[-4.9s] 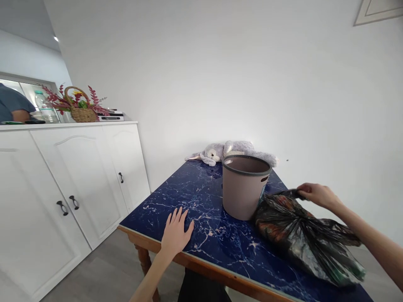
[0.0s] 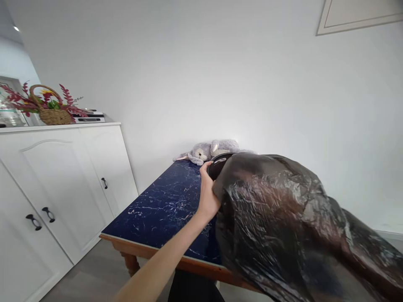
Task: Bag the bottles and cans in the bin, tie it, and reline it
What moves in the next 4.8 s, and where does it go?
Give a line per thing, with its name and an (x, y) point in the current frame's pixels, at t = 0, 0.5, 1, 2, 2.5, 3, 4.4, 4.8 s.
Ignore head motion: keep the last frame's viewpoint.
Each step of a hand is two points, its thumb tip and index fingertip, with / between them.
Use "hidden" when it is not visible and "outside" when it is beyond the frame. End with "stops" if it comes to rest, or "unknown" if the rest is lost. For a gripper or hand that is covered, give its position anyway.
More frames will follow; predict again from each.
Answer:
gray-brown plastic waste bin: (218, 166) (229, 199) (217, 188) (218, 213) (218, 213) (220, 209) (257, 179) (259, 177)
empty black bin liner: hidden hidden (262, 213) (226, 185) (223, 188) (222, 193) (261, 168) (264, 169)
left hand: (228, 176)/(212, 162) (221, 211)/(222, 182) (201, 186)/(202, 165) (190, 160)/(188, 169) (190, 179)/(189, 180) (216, 218)/(195, 181) (196, 221)/(196, 212) (195, 227)/(195, 215)

